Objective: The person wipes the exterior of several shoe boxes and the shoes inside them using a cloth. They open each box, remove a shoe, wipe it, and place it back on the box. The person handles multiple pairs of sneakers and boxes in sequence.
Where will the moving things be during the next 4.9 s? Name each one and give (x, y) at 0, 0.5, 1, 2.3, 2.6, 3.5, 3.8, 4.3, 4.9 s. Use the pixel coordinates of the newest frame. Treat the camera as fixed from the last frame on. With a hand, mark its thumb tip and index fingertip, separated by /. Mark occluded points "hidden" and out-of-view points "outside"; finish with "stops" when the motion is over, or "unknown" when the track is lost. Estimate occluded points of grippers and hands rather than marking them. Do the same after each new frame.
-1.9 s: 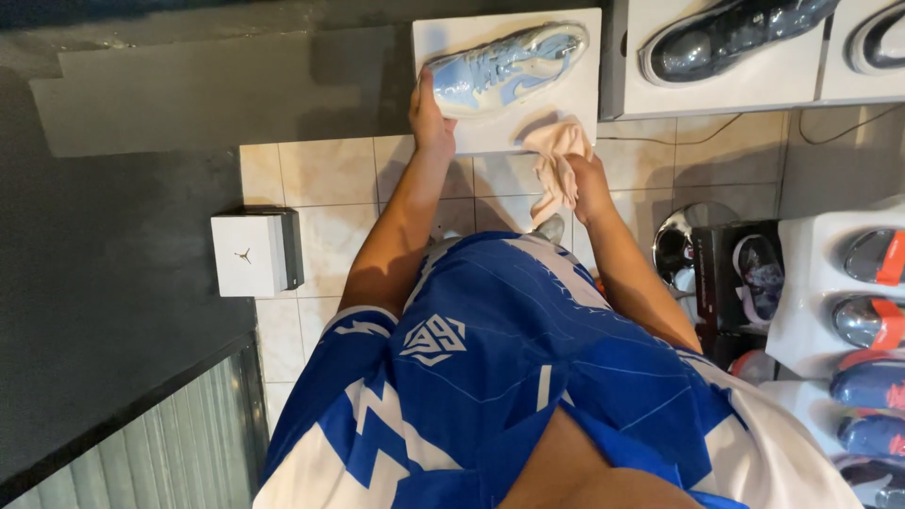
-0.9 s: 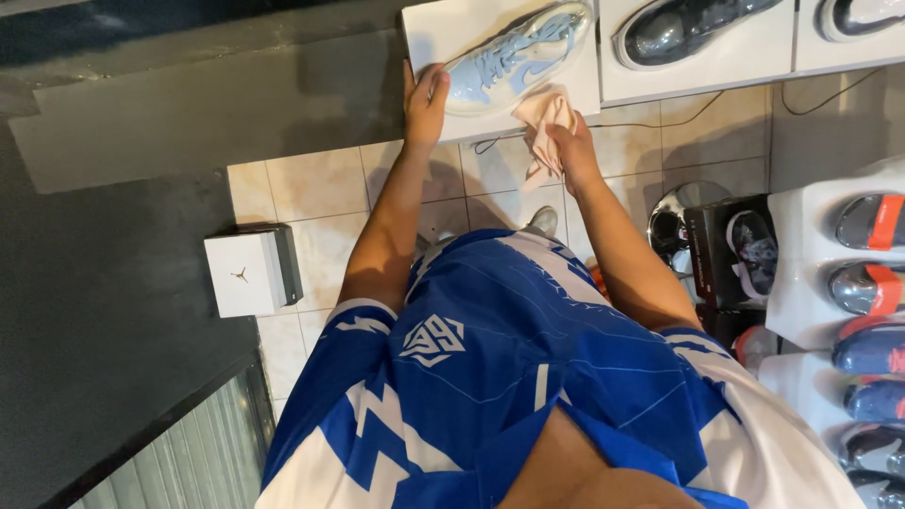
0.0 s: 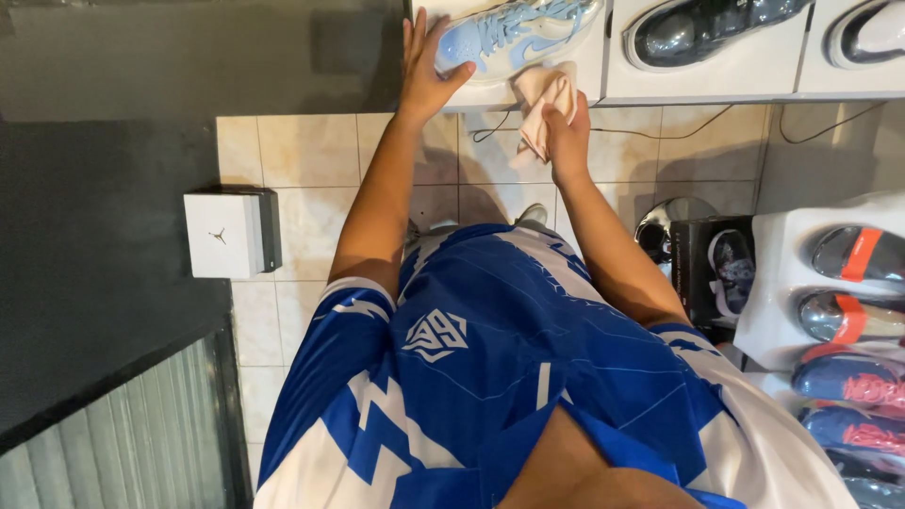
pale pink cloth: (543, 105) (363, 139) (215, 259) (224, 211) (196, 187) (375, 61) (359, 55) (260, 36) outside
white shoe box: (509, 48) (515, 17) stops
white shoe box with gold logo: (222, 236) (222, 236) (222, 236) (199, 256) (138, 246) (279, 25) (279, 27) (295, 28) (291, 25)
left hand: (472, 66)/(446, 20) (332, 156)/(320, 150) (229, 268)/(219, 265) (217, 285)/(225, 295) (154, 290)/(162, 301) (232, 63)/(237, 76) (246, 58)/(236, 64) (234, 47)/(233, 31) (248, 43)/(230, 26)
right hand: (550, 112)/(553, 89) (373, 149)/(365, 120) (216, 262)/(201, 251) (221, 211)/(228, 210) (189, 194)/(211, 191) (371, 57)/(380, 67) (360, 49)/(367, 50) (248, 80)/(229, 48) outside

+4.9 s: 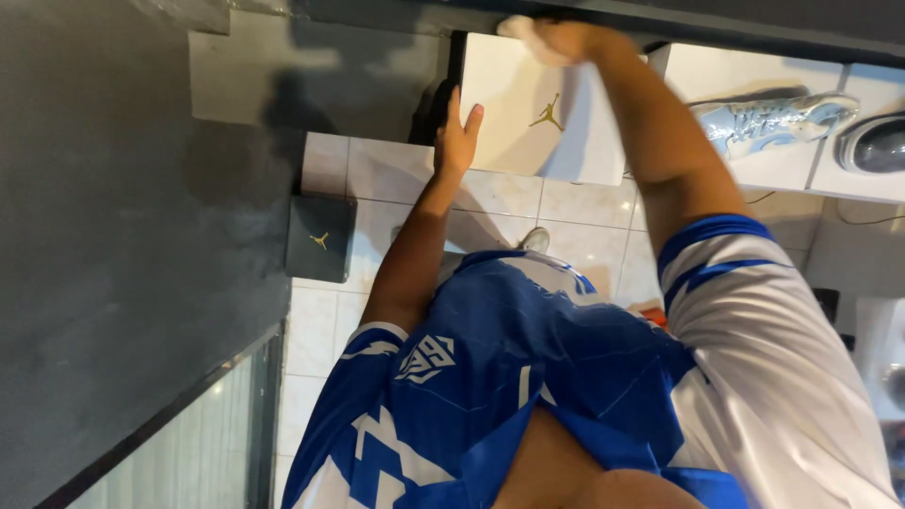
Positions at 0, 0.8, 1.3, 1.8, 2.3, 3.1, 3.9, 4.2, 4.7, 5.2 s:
pale pink cloth: (529, 35) (571, 58) (566, 111) (582, 69) (632, 116) (470, 184) (396, 108) (421, 55) (423, 109) (516, 80)
white shoe box with gold logo: (547, 110) (543, 120) (542, 125) (532, 126) (539, 124) (524, 118) (522, 117) (525, 111) (530, 109) (537, 122)
left hand: (480, 113)/(456, 91) (475, 123)/(454, 101) (466, 125)/(451, 105) (454, 125)/(439, 105) (459, 123)/(444, 103) (450, 115)/(436, 93) (385, 86)/(363, 83) (423, 82)/(420, 63) (422, 94)/(428, 85) (508, 89)/(496, 67)
right hand: (538, 27)/(544, 51) (582, 54)/(593, 66) (552, 132)/(559, 96) (571, 87)/(588, 50) (640, 114)/(635, 115) (470, 185)/(467, 178) (554, 161)/(587, 121) (561, 160)/(595, 121) (574, 153)/(602, 122) (559, 104)/(569, 80)

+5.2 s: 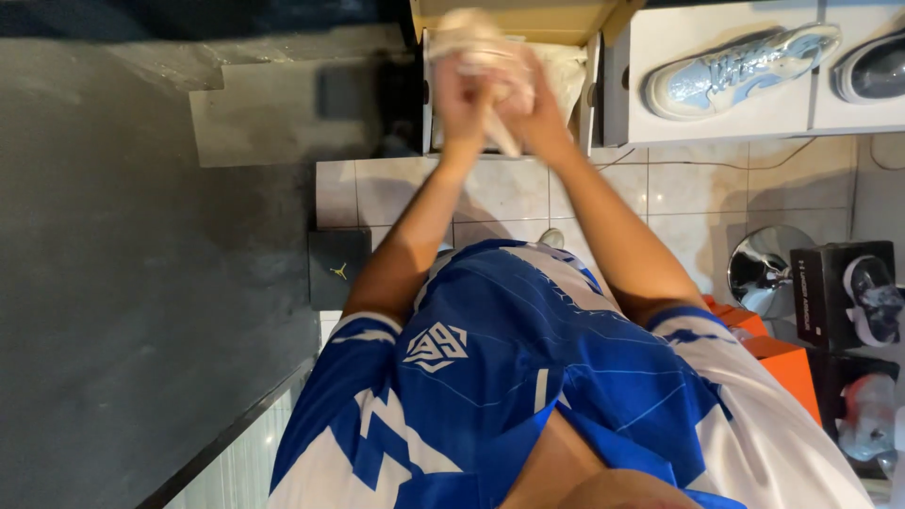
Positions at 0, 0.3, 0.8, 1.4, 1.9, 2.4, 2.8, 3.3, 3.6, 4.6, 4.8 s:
pale pink cloth: (484, 59) (599, 10) outside outside (584, 19) (620, 24) (623, 83) (474, 48) (511, 148) (506, 221) (565, 151)
white shoe box with gold logo: (512, 96) (510, 91) (517, 80) (517, 82) (506, 74) (511, 71) (527, 68) stops
pale grey and cream sneaker: hidden (498, 121) (498, 121) (498, 121) (503, 116) (506, 104) (462, 109) (502, 141) (451, 83) (487, 109) (476, 101)
left hand: (478, 70)/(464, 53) (433, 37)/(420, 27) outside outside (516, 136)/(529, 106) (523, 121)/(524, 91) (394, 92)/(423, 64) (444, 97)/(472, 80) (387, 57)/(437, 27) (422, 50)/(460, 6) (366, 73)/(428, 34)
right hand: (529, 74)/(535, 48) (594, 14)/outside (539, 28)/(535, 14) (540, 8)/outside (586, 18)/(585, 15) (637, 13)/outside (633, 78)/(632, 39) (514, 106)/(493, 54) (514, 201)/(518, 188) (554, 122)/(542, 93) (530, 140)/(524, 101)

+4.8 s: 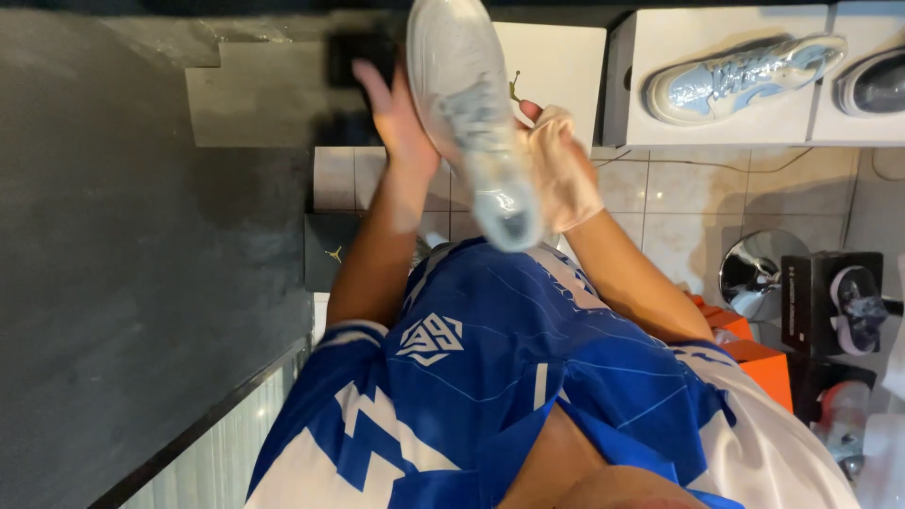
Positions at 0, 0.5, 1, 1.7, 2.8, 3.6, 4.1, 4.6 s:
pale pink cloth: (560, 170) (474, 91) (523, 140) (558, 184) (508, 152) (534, 211) (544, 200) (548, 182)
pale grey and cream sneaker: (472, 116) (491, 155) (451, 120) (494, 135) (470, 104) (525, 96) (526, 96) (545, 90)
left hand: (363, 79)/(428, 41) (473, 123)/(452, 74) (410, 96)/(401, 66) (486, 201)/(435, 83) (432, 127)/(444, 90) (572, 121)/(561, 62) (535, 127)/(529, 60) (499, 107)/(473, 67)
right hand: (525, 158)/(522, 116) (472, 46)/(478, 20) (502, 131)/(499, 84) (563, 171)/(559, 144) (507, 138)/(552, 77) (555, 179)/(541, 162) (569, 166)/(548, 163) (577, 156)/(553, 153)

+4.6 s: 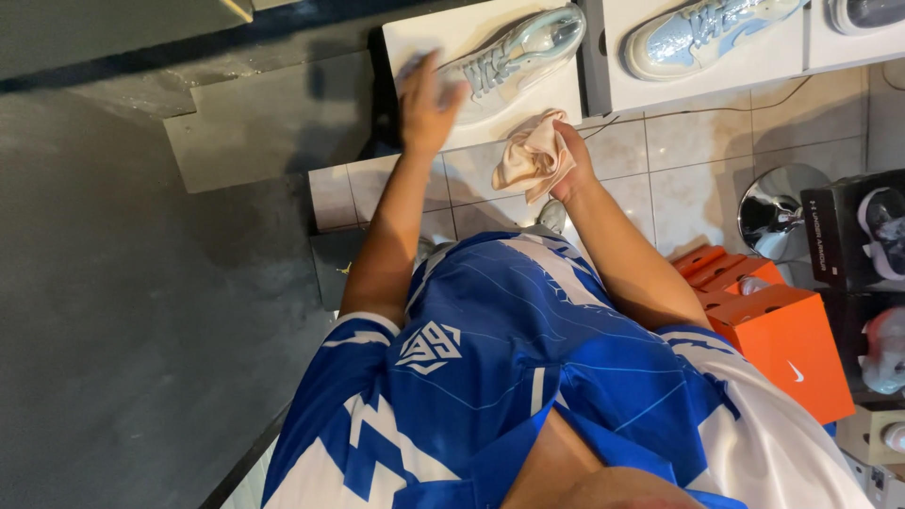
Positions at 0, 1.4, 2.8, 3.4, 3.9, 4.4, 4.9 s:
pale pink cloth: (533, 156) (542, 149) (545, 130) (370, 256) (370, 226) (378, 217) (387, 230)
white shoe box with gold logo: (484, 76) (509, 71) (510, 73) (511, 17) stops
black shoe box with gold logo: (337, 267) (337, 267) (337, 267) (337, 267) (337, 267) (358, 262) (329, 286)
left hand: (468, 88)/(433, 52) (467, 113)/(444, 81) (437, 123)/(408, 100) (348, 326)/(335, 336) (384, 296)/(382, 301) (371, 284)/(371, 291) (346, 316)/(349, 320)
right hand: (557, 123)/(533, 124) (569, 123)/(545, 119) (552, 120)/(555, 78) (362, 251)/(339, 241) (353, 225)/(347, 216) (368, 223)/(369, 219) (368, 238)/(372, 228)

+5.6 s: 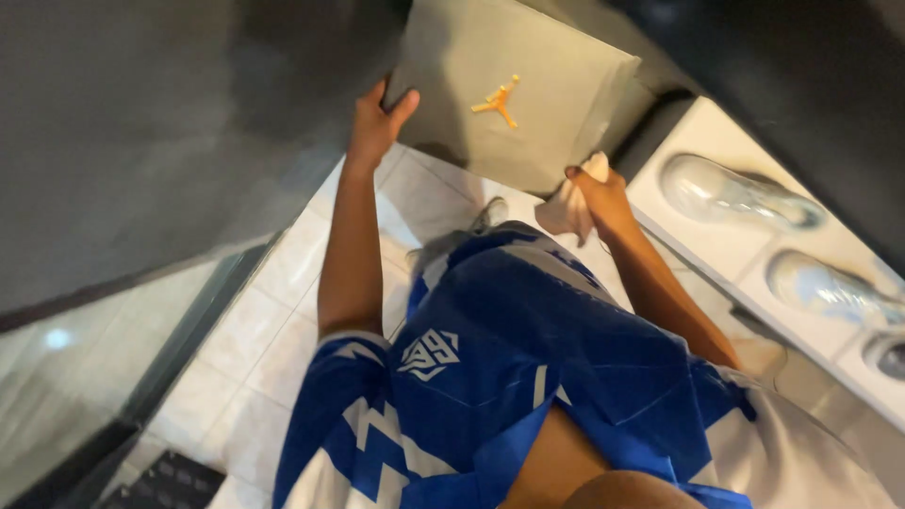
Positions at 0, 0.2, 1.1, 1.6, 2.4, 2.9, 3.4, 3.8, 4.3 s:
pale pink cloth: (571, 204) (592, 206) (527, 79) (534, 13) (519, 43) (509, 97) (598, 126) (624, 132) (493, 146)
black shoe box with gold logo: (502, 99) (551, 91) (548, 75) (547, 84) (555, 91) (540, 79) stops
left hand: (417, 104)/(408, 92) (473, 70)/(469, 58) (469, 28)/(469, 17) (490, 45)/(468, 13) (483, 47)/(465, 19) (485, 33)/(466, 4) (475, 39)/(470, 16) stops
right hand: (575, 176)/(575, 177) (605, 175)/(602, 177) (490, 91)/(518, 55) outside/(533, 25) (490, 65)/(508, 15) (476, 118)/(507, 77) (599, 128)/(631, 127) (631, 138)/(618, 127) (502, 158)/(504, 136)

